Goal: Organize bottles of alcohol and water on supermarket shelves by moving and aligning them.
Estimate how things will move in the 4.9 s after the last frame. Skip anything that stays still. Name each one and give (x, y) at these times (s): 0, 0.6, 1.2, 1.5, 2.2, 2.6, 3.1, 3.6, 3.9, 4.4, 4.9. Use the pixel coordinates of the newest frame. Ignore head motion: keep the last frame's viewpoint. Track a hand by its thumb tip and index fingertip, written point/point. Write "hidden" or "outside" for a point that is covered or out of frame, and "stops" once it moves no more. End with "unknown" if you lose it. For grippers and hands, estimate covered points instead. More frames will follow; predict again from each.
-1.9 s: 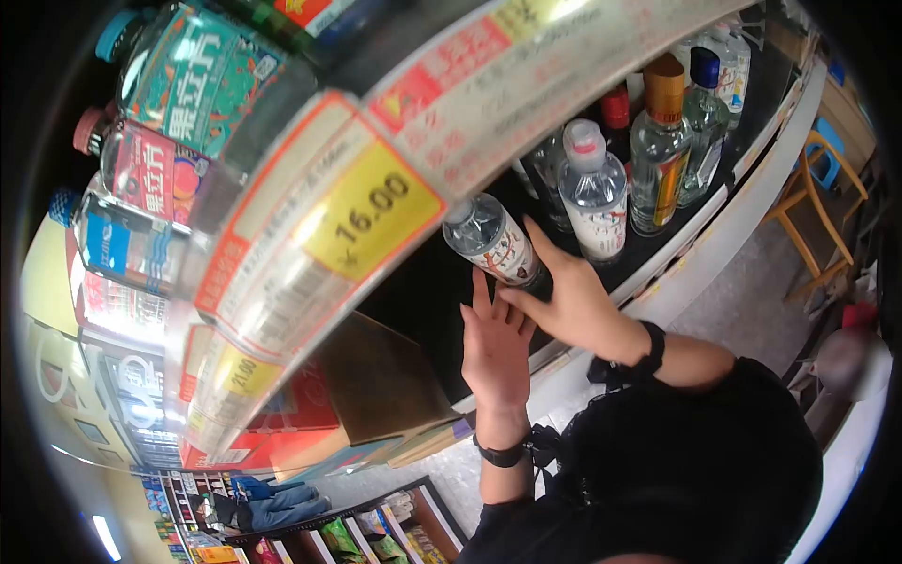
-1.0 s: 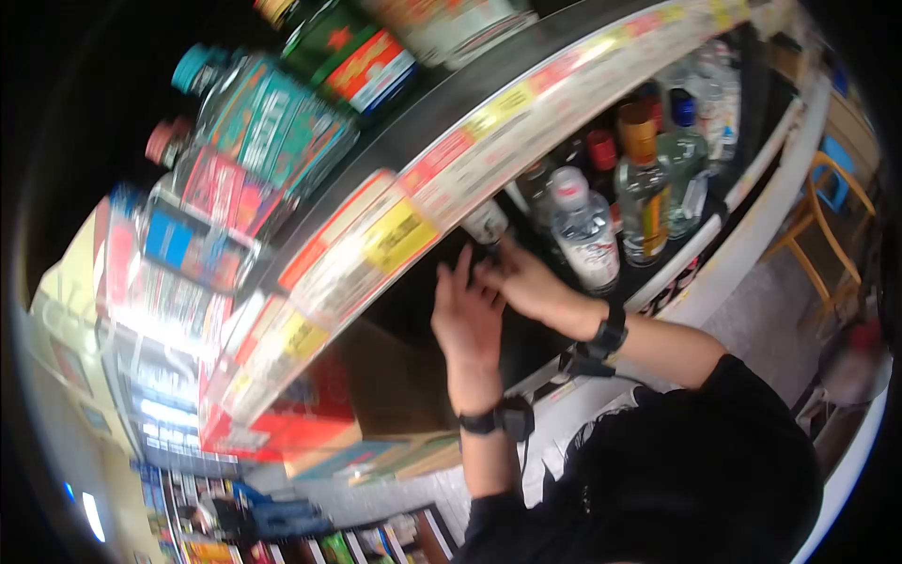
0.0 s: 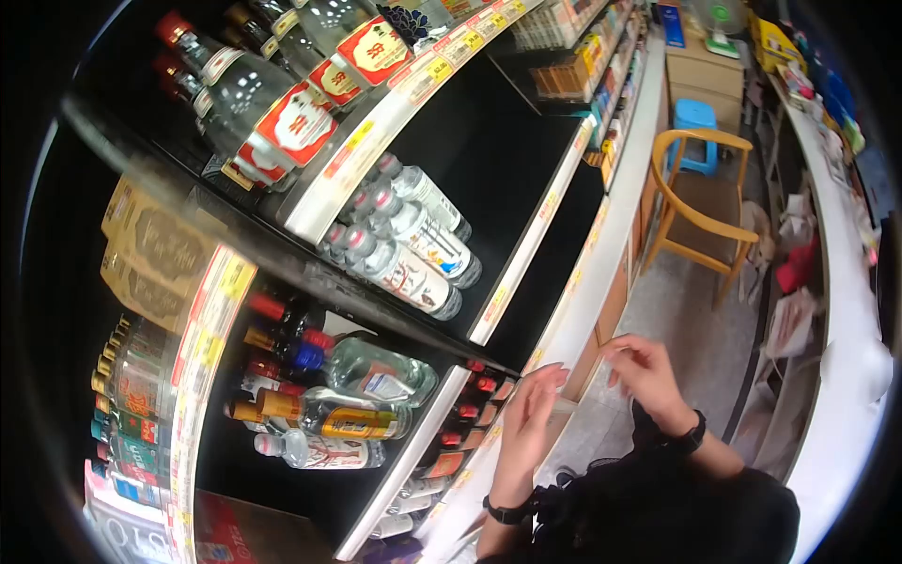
clear water bottle with blue and orange picture label: (430, 240) (430, 240) (476, 223) (506, 213) (547, 410) (348, 546) (279, 496) (273, 486) (269, 480) (263, 470) (257, 459)
left hand: (554, 376)/(565, 362) (499, 294)/(515, 288) (477, 275)/(472, 272) (496, 290)/(492, 280) (485, 507)/(499, 480) (357, 563)/(356, 533) (293, 527)/(304, 497) (286, 509)/(313, 485) (270, 475)/(298, 454) (274, 461)/(296, 440) (320, 506)/(326, 502)
right hand: (617, 350)/(612, 349) (563, 241)/(558, 218) (454, 263)/(452, 235) (501, 260)/(507, 220) (551, 445)/(547, 401) (372, 537)/(343, 507) (316, 504)/(303, 473) (320, 519)/(317, 480) (302, 483)/(309, 445) (304, 466)/(312, 425) (339, 503)/(334, 491)

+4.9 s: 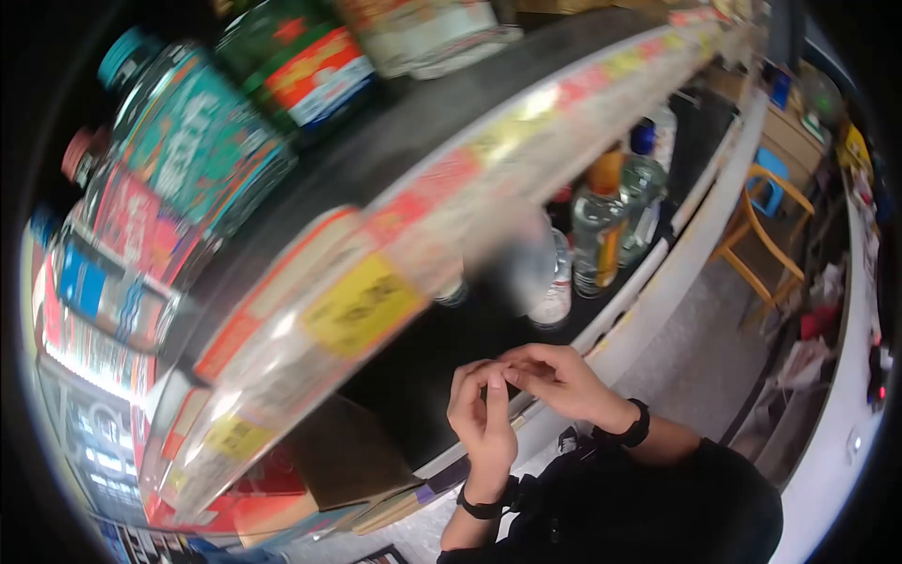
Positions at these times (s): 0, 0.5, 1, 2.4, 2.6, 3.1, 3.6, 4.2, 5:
clear water bottle with red tree label: (649, 138) (649, 138) (649, 138) (728, 134) (766, 163) (740, 285) (507, 384) (474, 337) (442, 274)
left hand: (503, 373)/(508, 367) (740, 312)/(739, 320) (775, 262)/(772, 263) (751, 166)/(722, 137) (767, 208)/(740, 182) (735, 379)/(686, 349) (472, 468)/(468, 401) (457, 416)/(459, 357) (411, 337)/(432, 305)
right hand: (515, 374)/(503, 357) (748, 332)/(741, 316) (801, 283)/(794, 278) (723, 171)/(711, 143) (755, 204)/(747, 156) (719, 361)/(690, 295) (499, 411)/(496, 344) (514, 391)/(517, 321) (477, 348)/(477, 290)

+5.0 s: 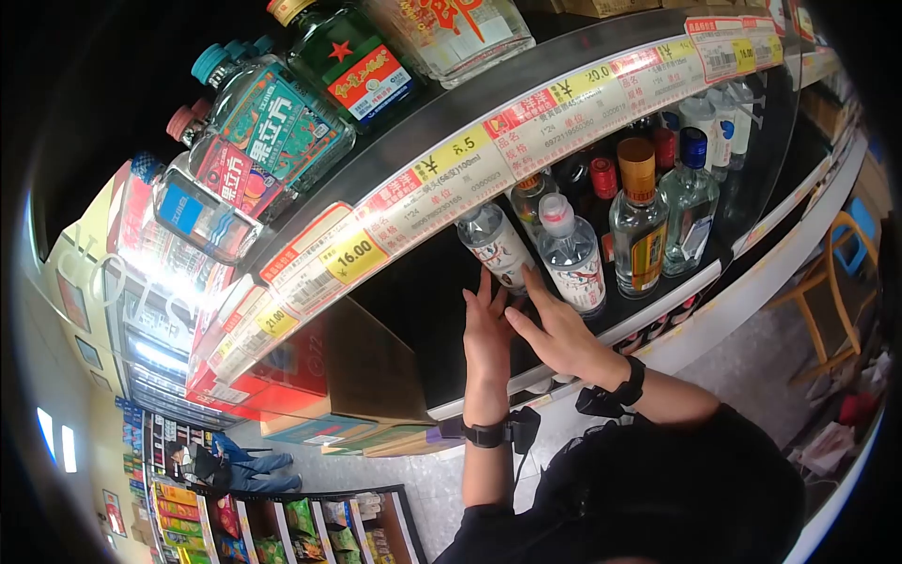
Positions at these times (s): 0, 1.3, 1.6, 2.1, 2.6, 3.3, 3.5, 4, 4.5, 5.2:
clear water bottle with red tree label: (496, 244) hidden hidden hidden hidden (493, 225) stops
clear water bottle with green plant label: (742, 121) (742, 121) (742, 121) (742, 121) (782, 148) (839, 201) (836, 246) (647, 370) (507, 317) (513, 278)
left hand: (460, 290)/(491, 269) (795, 301)/(803, 325) (827, 282)/(834, 310) (788, 204)/(795, 215) (769, 172)/(757, 164) (850, 271)/(826, 217) (844, 330)/(822, 281) (637, 443)/(583, 382) (510, 366)/(495, 333) (488, 337)/(503, 295)
right hand: (510, 316)/(530, 266) (821, 333)/(816, 328) (854, 322)/(850, 318) (821, 202)/(820, 196) (743, 130)/(735, 113) (826, 225)/(828, 190) (824, 279)/(826, 233) (620, 390)/(626, 326) (492, 350)/(514, 280) (534, 364)/(543, 304)

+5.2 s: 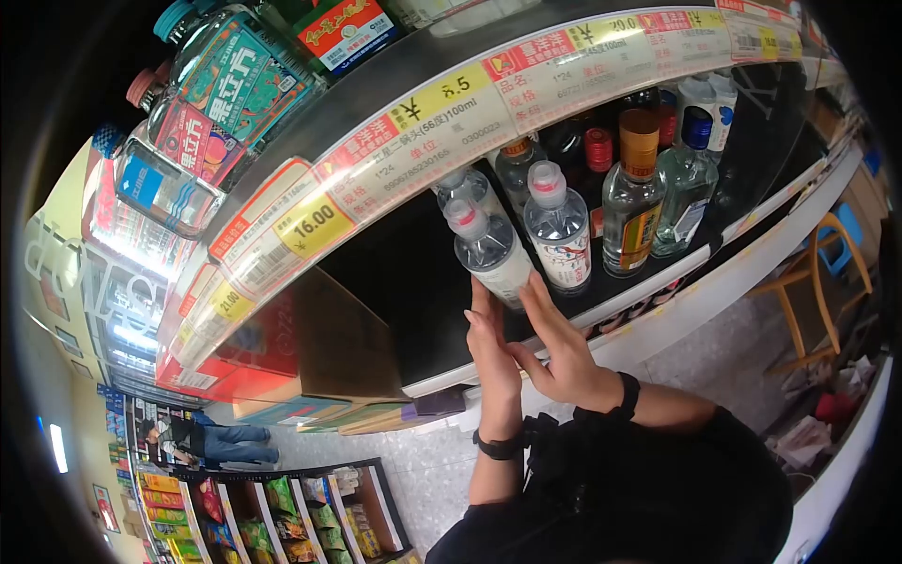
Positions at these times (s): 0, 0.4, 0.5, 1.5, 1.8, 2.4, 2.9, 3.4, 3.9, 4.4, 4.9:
clear water bottle with blue bird label: (723, 119) (723, 119) (723, 119) (723, 119) (723, 119) (721, 136) (789, 150) (835, 291) (764, 349) (465, 383) (431, 319)
left hand: (466, 317)/(481, 272) (538, 359)/(531, 326) (576, 352)/(570, 323) (795, 220)/(784, 211) (766, 178)/(753, 166) (748, 154)/(717, 142) (790, 181)/(767, 149) (818, 316)/(814, 288) (706, 416)/(702, 380) (446, 423)/(424, 368) (408, 350)/(433, 327)
right hand: (513, 346)/(525, 284) (554, 366)/(545, 337) (581, 363)/(572, 341) (806, 253)/(803, 243) (779, 170)/(773, 136) (726, 142)/(717, 123) (779, 194)/(778, 161) (815, 322)/(817, 289) (729, 406)/(733, 350) (456, 404)/(462, 341) (439, 346)/(452, 291)

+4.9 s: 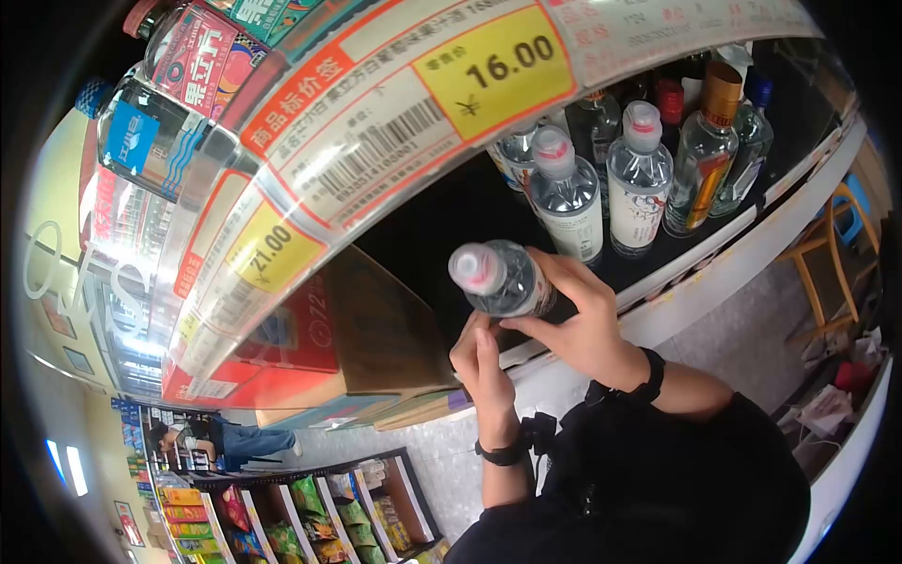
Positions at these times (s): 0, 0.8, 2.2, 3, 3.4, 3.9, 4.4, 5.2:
clear water bottle with blue bird label: (506, 281) (487, 244) hidden hidden hidden hidden hidden (467, 184)
clear water bottle with orange-patterned label: (753, 87) (753, 87) (753, 87) (753, 87) (759, 98) (766, 112) (848, 147) (827, 330)
left hand: (477, 321)/(496, 293) (477, 308)/(489, 280) (838, 281)/(830, 295) (794, 136)/(768, 115) (786, 114)/(743, 100) (789, 122)/(749, 106) (855, 202)/(839, 161) (798, 424)/(790, 370)
right hand: (514, 313)/(530, 244) (533, 345)/(543, 270) (845, 292)/(840, 285) (810, 122)/(798, 90) (766, 90)/(750, 72) (767, 106)/(753, 87) (844, 175)/(841, 151) (794, 376)/(807, 322)

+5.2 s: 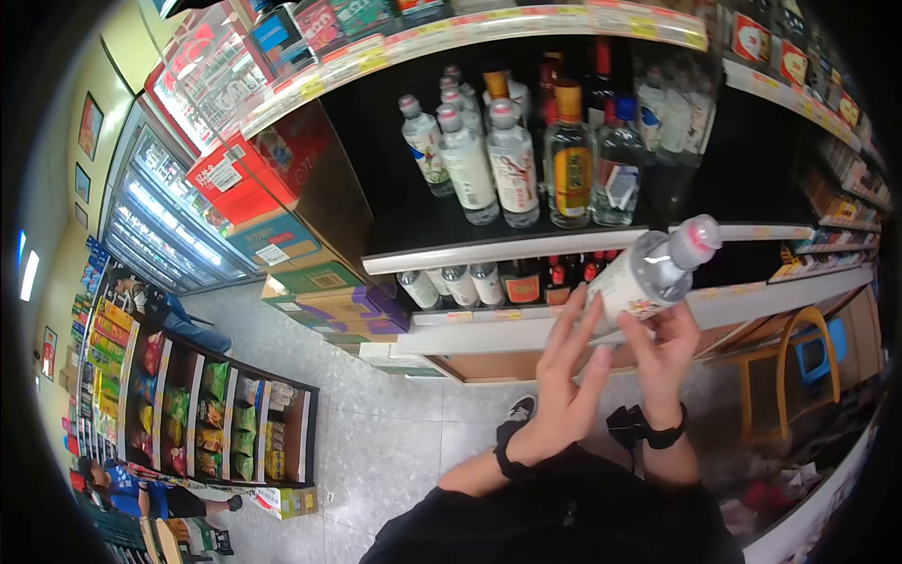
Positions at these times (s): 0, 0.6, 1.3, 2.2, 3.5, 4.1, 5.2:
clear water bottle with orange-patterned label: (645, 279) (393, 180) (418, 174) (432, 138) hidden hidden hidden
right hand: (609, 322)/(631, 279) (403, 213)/(430, 181) (400, 242)/(447, 197) (414, 173)/(457, 156) (681, 392)/(686, 384) (742, 398)/(741, 394) (765, 236)/(767, 233)

